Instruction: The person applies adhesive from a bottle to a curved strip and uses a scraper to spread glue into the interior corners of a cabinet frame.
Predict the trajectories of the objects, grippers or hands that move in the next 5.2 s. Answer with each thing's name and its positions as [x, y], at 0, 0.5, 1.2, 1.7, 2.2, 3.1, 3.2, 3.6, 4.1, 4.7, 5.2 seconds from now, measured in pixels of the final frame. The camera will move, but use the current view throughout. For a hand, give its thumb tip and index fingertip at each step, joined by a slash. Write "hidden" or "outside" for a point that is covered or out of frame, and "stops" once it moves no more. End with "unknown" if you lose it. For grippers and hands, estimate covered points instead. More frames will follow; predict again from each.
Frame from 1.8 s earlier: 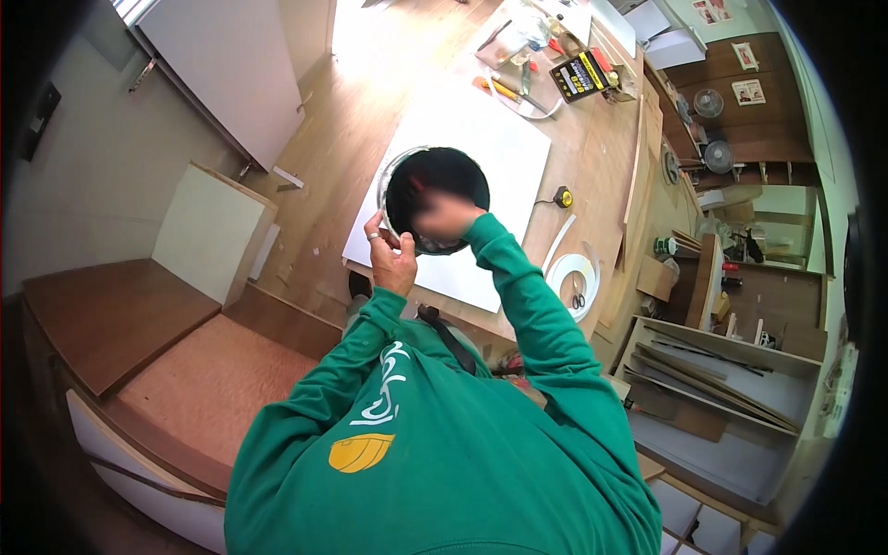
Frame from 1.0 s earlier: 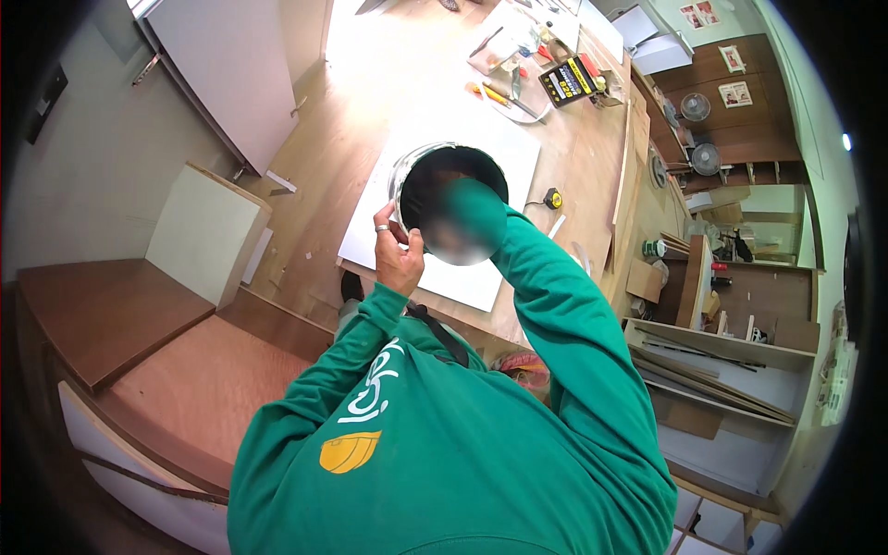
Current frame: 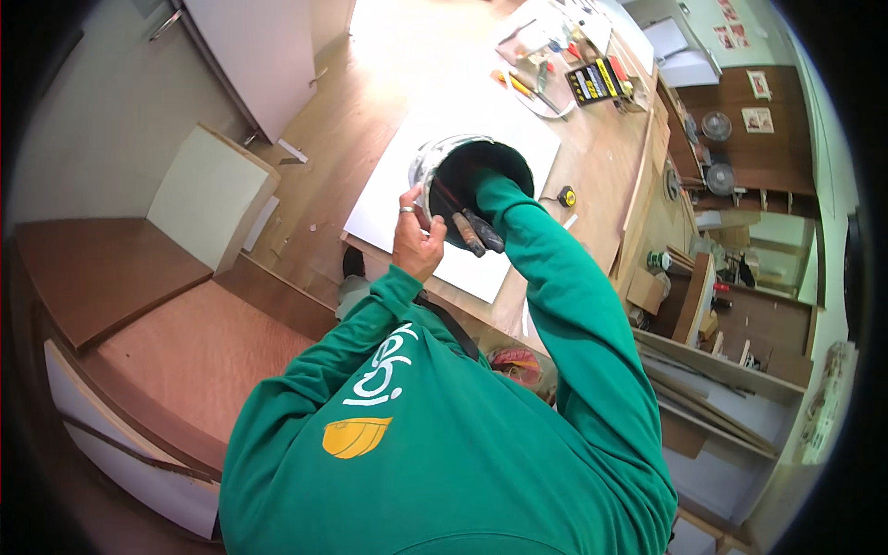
white bucket with dark interior: [469, 190] [472, 191] [455, 197] [484, 169] [445, 141] [302, 73] [298, 84] [315, 87] [368, 44] [394, 52] [395, 78]
dark flat scraper: hidden hidden hidden hidden hidden hidden hidden [345, 72] [400, 37] [423, 44] [429, 69]
left hand: [439, 219]/[421, 188] [434, 216]/[419, 186] [414, 212]/[403, 183] [440, 192]/[429, 157] [396, 169]/[383, 132] [284, 91]/[278, 66] [278, 96]/[270, 74] [282, 95]/[278, 79] [337, 48]/[332, 38] [374, 50]/[375, 43] [378, 78]/[378, 69]
right hand: [461, 180]/[464, 175] [462, 182]/[464, 177] [458, 173]/[460, 168] [469, 165]/[468, 162] [420, 130]/[411, 129] [326, 81]/[331, 77] [323, 77]/[327, 75] [359, 61]/[361, 52] [412, 43]/[417, 39] [428, 54]/[434, 53] [425, 74]/[432, 75]

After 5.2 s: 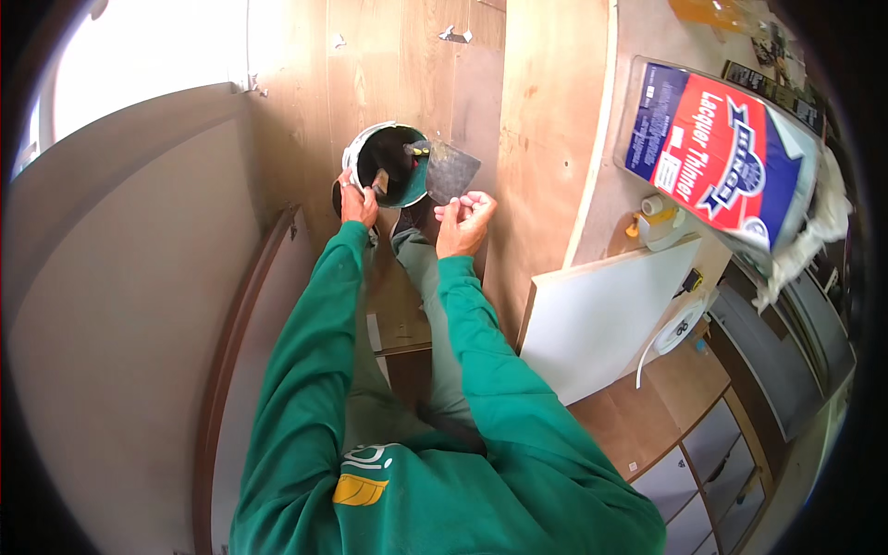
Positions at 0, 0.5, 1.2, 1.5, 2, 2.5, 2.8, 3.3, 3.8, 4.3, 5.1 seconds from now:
white bucket with dark interior: [388, 165] [480, 144] stops
dark flat scraper: [450, 172] [453, 151] [428, 148] [403, 127] [429, 17] hidden hidden hidden hidden hidden hidden
crumpled white rag: [816, 222] [816, 222] [816, 222] [816, 222] [778, 166] hidden hidden hidden hidden hidden hidden
left hand: [366, 187]/[350, 167] [452, 173]/[441, 159] [399, 184]/[408, 184] [367, 169]/[370, 174] [227, 155]/[242, 172] unknown
right hand: [453, 200]/[467, 194] [457, 180]/[474, 178] [441, 183]/[461, 180] [453, 209]/[477, 191] [768, 182]/[789, 169] unknown

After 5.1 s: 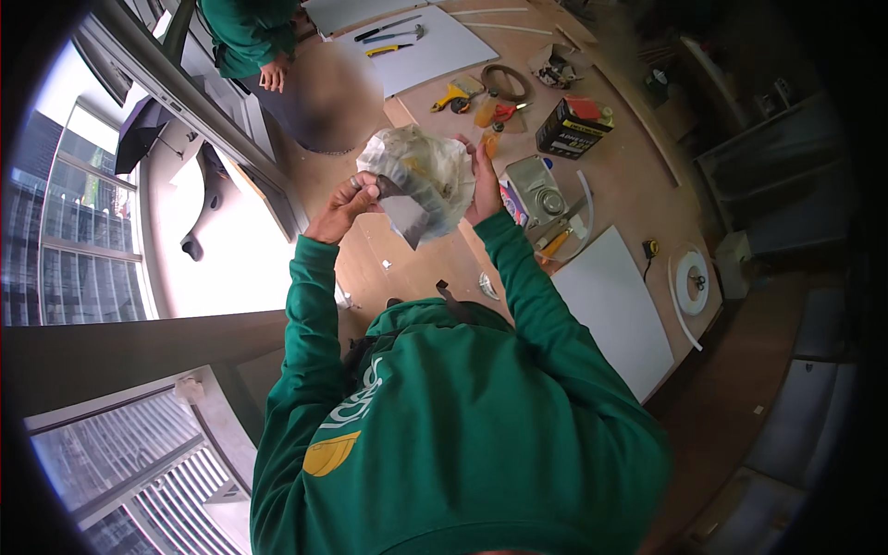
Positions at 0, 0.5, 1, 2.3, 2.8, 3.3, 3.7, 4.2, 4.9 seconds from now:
dark flat scraper: [402, 211] [353, 236] [331, 248] [345, 206] [382, 196] [393, 217] [364, 155] [387, 180] [394, 176]
crumpled white rag: [422, 173] [354, 196] [325, 215] [344, 183] [396, 157] [401, 175] [431, 180] [420, 165] [451, 171]
left hand: [374, 191]/[379, 190] [326, 218]/[332, 217] [302, 237]/[308, 235] [312, 194]/[319, 192] [351, 184]/[356, 184] [380, 185]/[380, 178] [337, 163]/[338, 166] [362, 184]/[363, 185] [382, 195]/[379, 198]
right hand: [465, 153]/[452, 140] [373, 202]/[373, 191] [353, 194]/[354, 184] [380, 200]/[369, 198] [424, 155]/[394, 148] [389, 178]/[391, 172] [457, 153]/[436, 156] [416, 155]/[418, 148] [457, 151]/[448, 157]

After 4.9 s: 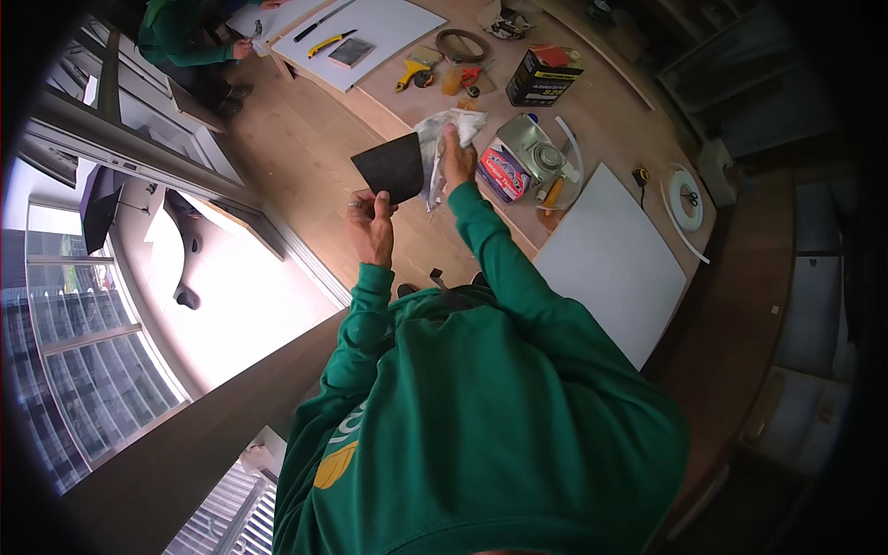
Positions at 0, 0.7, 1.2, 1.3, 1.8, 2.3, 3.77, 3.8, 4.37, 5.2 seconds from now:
dark flat scraper: [391, 168] [381, 183] [368, 167] [374, 150] [509, 128] [572, 313] [596, 287] [596, 289] [584, 249] [579, 205]
crumpled white rag: [444, 147] [481, 140] [530, 145] stops
left hand: [385, 191]/[382, 195] [371, 204]/[367, 208] [356, 185]/[353, 188] [360, 168]/[358, 170] [491, 134]/[493, 142] [526, 241]/[528, 241] [453, 221]/[451, 214] [441, 206]/[437, 199] [449, 147]/[444, 140] [488, 119]/[492, 125]
right hand: [449, 127]/[437, 134] [490, 119]/[492, 121] [552, 129]/[570, 125] [512, 127]/[527, 118] [528, 137]/[508, 145] [575, 302]/[588, 314] [616, 287]/[608, 287] [616, 287]/[607, 287] [603, 237]/[596, 237] [597, 202]/[589, 201]

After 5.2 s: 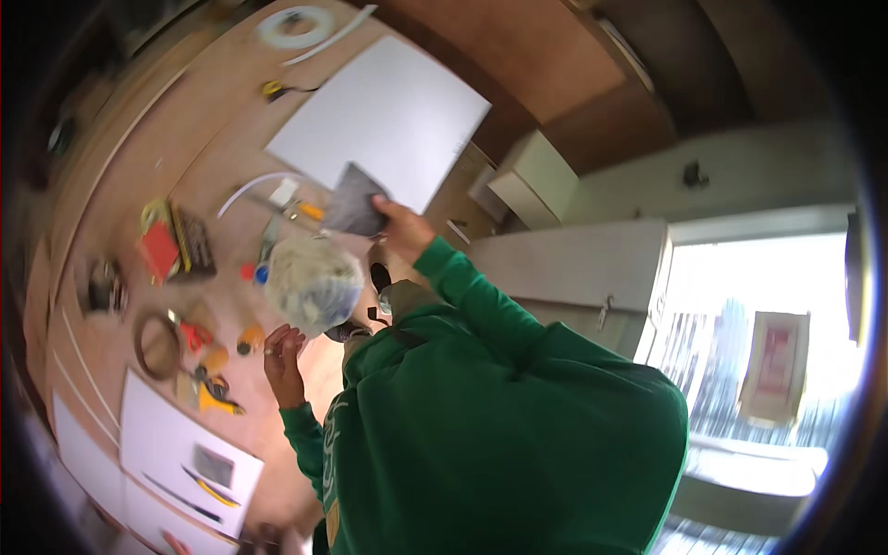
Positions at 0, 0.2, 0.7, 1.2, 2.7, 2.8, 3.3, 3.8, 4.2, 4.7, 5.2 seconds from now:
dark flat scraper: [357, 203] [325, 226] [259, 309] [304, 277] [309, 275] [309, 275] [309, 275] [309, 275] [309, 275] hidden hidden
short curved white strip: [271, 178] [271, 178] [280, 174] [280, 154] [283, 430] [283, 423] [278, 384] [273, 366] [276, 358] [278, 352] [279, 350]
plastic bottle of amber glue: [251, 340] [251, 340] [251, 340] [251, 340] [251, 340] [254, 333] [270, 402] [265, 379] [271, 365] [272, 359] [276, 354]
left hand: [289, 338]/[287, 326] [312, 304]/[307, 286] [269, 345]/[276, 347] [307, 304]/[309, 314] [298, 453]/[311, 450] [295, 446]/[309, 445] [289, 408]/[301, 408] [287, 390]/[297, 388] [290, 384]/[299, 382] [291, 379]/[300, 376] [293, 377]/[302, 375]
right hand: [376, 197]/[363, 199] [354, 220]/[336, 225] [334, 207]/[342, 208] [344, 184]/[343, 189] [261, 316]/[251, 331] [260, 303]/[246, 313] [278, 382]/[272, 376] [271, 358]/[263, 344] [275, 340]/[268, 328] [274, 335]/[268, 324] [276, 331]/[270, 319]

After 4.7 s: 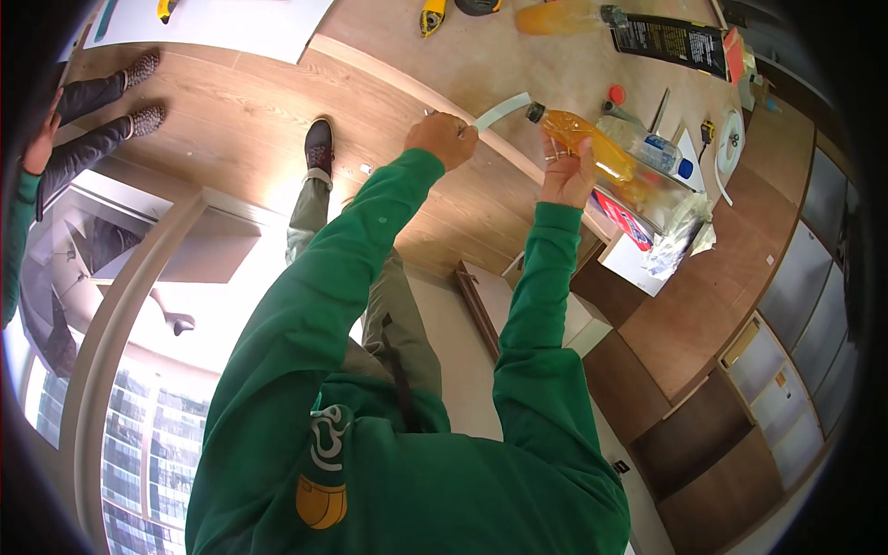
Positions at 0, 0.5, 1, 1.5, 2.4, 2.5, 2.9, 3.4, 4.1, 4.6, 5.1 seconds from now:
short curved white strip: [501, 110] [506, 113] [502, 117] [503, 118] [503, 119] [506, 116] [508, 112] [494, 127] [511, 116] stops
plastic bottle of amber glue: [586, 143] [587, 148] [579, 140] [567, 126] [557, 128] [541, 140] [532, 137] [564, 130] [562, 129] [547, 134] [565, 117]
left hand: [474, 132]/[465, 143] [478, 136]/[469, 146] [478, 138]/[468, 149] [477, 139]/[469, 151] [478, 139]/[471, 153] [478, 137]/[471, 152] [479, 137]/[471, 151] [463, 152]/[457, 158] [473, 147]/[472, 159] stops
right hand: [590, 141]/[588, 126] [590, 142]/[590, 129] [564, 131]/[581, 121] [538, 120]/[557, 106] [531, 125]/[553, 111] [519, 135]/[540, 120] [512, 134]/[531, 117] [532, 126]/[555, 112] [531, 125]/[547, 113] [522, 127]/[532, 118] [530, 118]/[542, 108]

